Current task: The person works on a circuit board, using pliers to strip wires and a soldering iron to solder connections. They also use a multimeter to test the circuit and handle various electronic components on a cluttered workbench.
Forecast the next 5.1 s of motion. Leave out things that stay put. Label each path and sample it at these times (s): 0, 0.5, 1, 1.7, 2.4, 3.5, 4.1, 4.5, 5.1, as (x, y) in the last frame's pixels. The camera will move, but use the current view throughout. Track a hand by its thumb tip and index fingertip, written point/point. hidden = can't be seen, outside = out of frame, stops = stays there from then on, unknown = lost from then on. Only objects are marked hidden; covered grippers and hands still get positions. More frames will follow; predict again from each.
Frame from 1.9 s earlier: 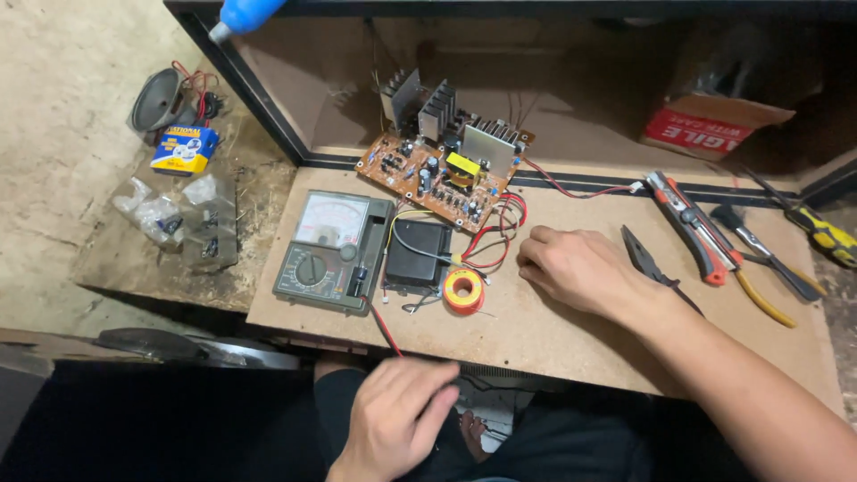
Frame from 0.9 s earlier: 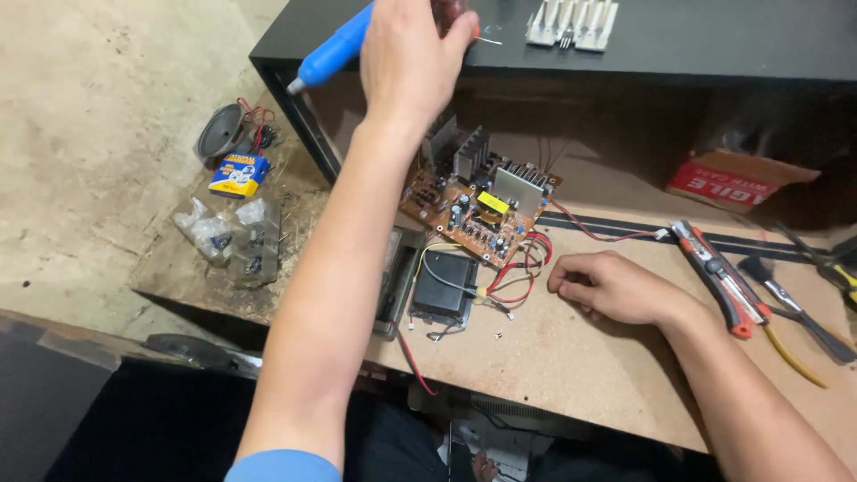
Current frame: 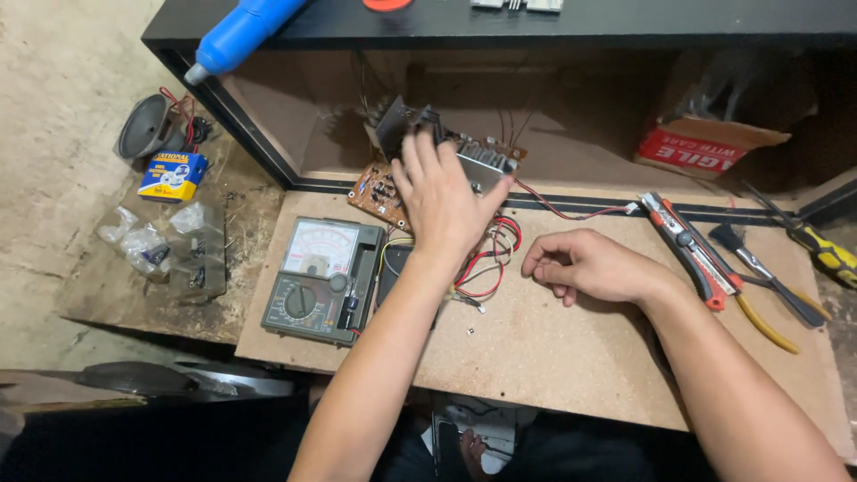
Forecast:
brown circuit board with heat sinks: (442, 174) (438, 166) (437, 180) (450, 175) (479, 170) (511, 190) (509, 192) (526, 202) (509, 196)
left hand: (505, 183)/(452, 149) (492, 177)/(445, 143) (411, 122)/(373, 98) (410, 113)/(383, 94) (449, 99)/(433, 68) (499, 123)/(492, 87) (484, 133)/(490, 89) (501, 140)/(511, 98) (486, 136)/(488, 97)
right hand: (536, 273)/(528, 279) (540, 270)/(532, 273) (538, 272)/(533, 276) (540, 273)/(534, 274) (585, 234)/(573, 235) (597, 185)/(596, 171) (586, 189)/(581, 180) (614, 174)/(612, 167) (584, 194)/(579, 188)

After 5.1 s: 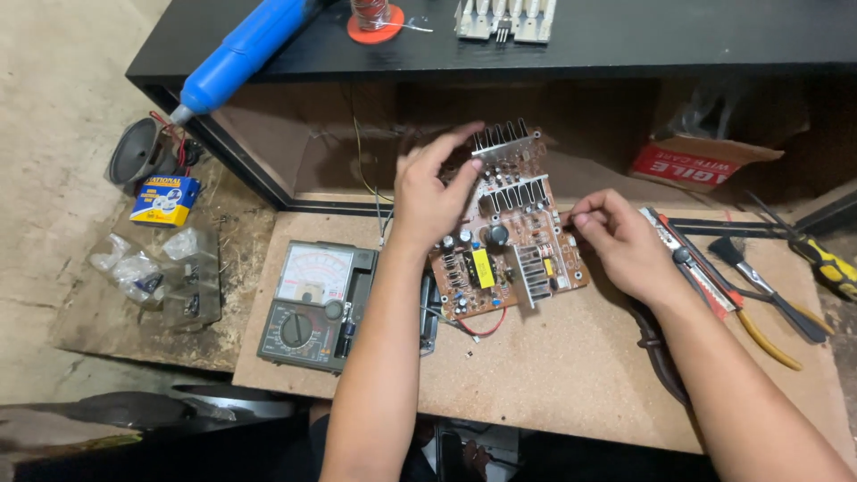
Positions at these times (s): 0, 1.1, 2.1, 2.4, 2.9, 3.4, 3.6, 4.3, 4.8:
brown circuit board with heat sinks: (503, 222) (482, 173) (534, 163) (532, 168) (523, 166) (518, 170) stops
left hand: (478, 163)/(479, 126) (418, 130)/(389, 138) (490, 144)/(416, 163) (492, 146)/(418, 161) (491, 146)/(417, 163) (486, 143)/(443, 158) (485, 143)/(442, 159) (487, 144)/(441, 154) (486, 142)/(434, 155)
right hand: (579, 217)/(574, 210) (653, 181)/(652, 176) (638, 185)/(639, 181) (621, 191)/(623, 186) (597, 204)/(594, 201) (578, 205)/(581, 207) (577, 208)/(578, 209) stops

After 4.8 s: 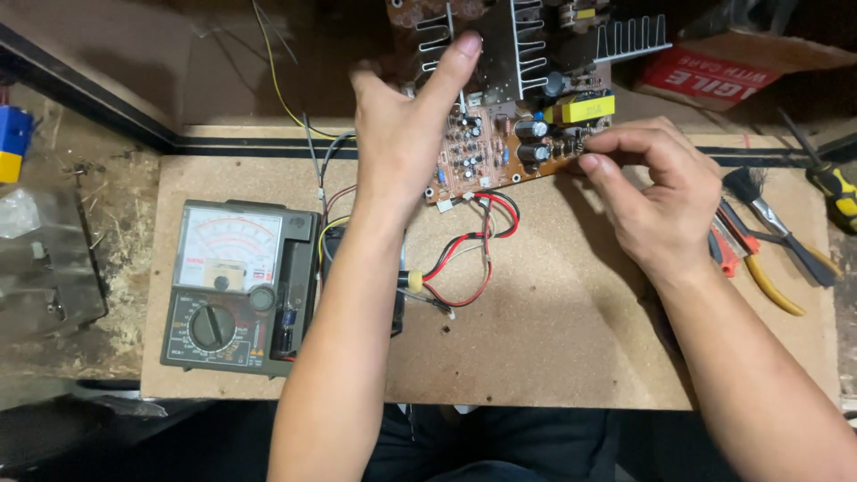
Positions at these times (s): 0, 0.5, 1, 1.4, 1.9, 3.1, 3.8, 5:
brown circuit board with heat sinks: (513, 91) (488, 84) (475, 92) (485, 97) (485, 101) (477, 109) (480, 101) (479, 108)
left hand: (470, 43)/(383, 65) (450, 46)/(389, 78) (446, 49)/(396, 78) (453, 52)/(394, 69) (452, 58)/(396, 66) (457, 63)/(399, 58) (442, 51)/(395, 78) (443, 61)/(393, 70)
right hand: (584, 147)/(595, 144) (505, 155)/(508, 149) (481, 145)/(487, 142) (483, 144)/(484, 142) (485, 143)/(487, 142) (485, 145)/(497, 135) (495, 139)/(497, 141) (477, 147)/(481, 141)

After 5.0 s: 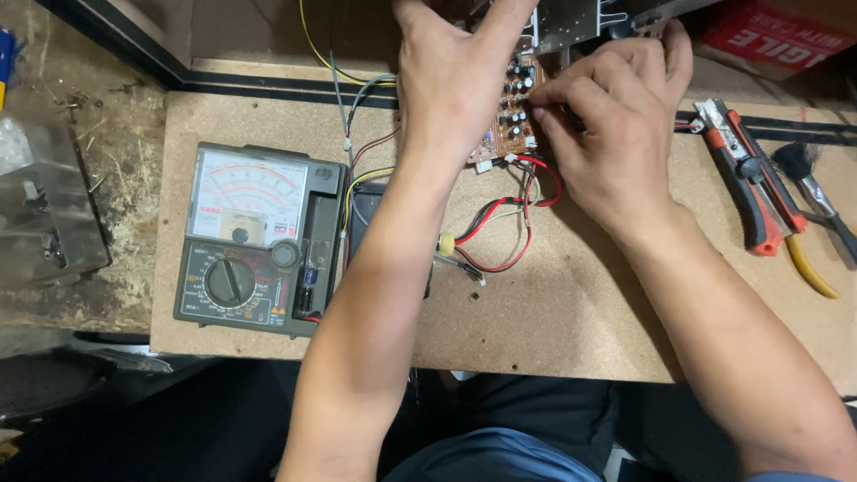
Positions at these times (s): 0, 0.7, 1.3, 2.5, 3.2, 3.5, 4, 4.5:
brown circuit board with heat sinks: (546, 51) (545, 52) (548, 47) (551, 30) (556, 30) stops

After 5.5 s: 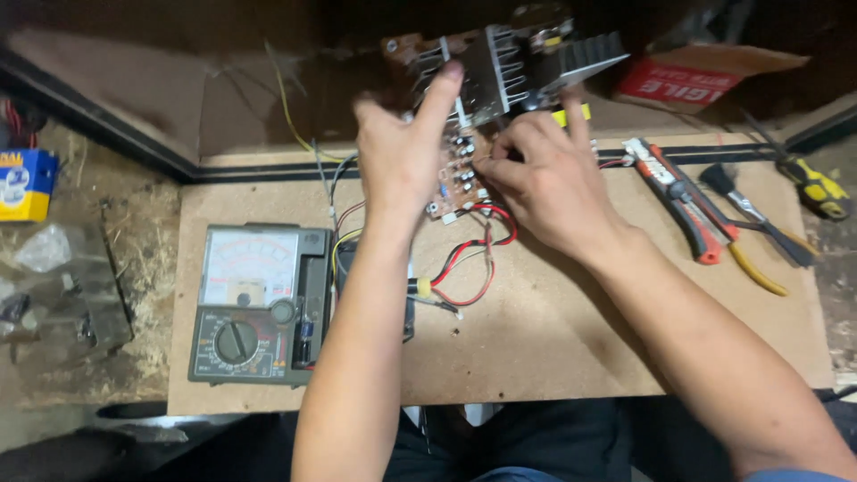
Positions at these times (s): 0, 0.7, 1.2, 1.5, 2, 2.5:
brown circuit board with heat sinks: (487, 110) (497, 99) (492, 99) (493, 98) (492, 97) (512, 104)
left hand: (455, 70)/(395, 102) (471, 63)/(378, 98) (466, 62)/(372, 97) (462, 61)/(374, 96) (465, 61)/(373, 98) (469, 56)/(401, 66)
right hand: (484, 175)/(478, 164) (503, 154)/(495, 145) (493, 164)/(487, 161) (492, 165)/(484, 162) (495, 159)/(490, 154) (652, 86)/(629, 79)

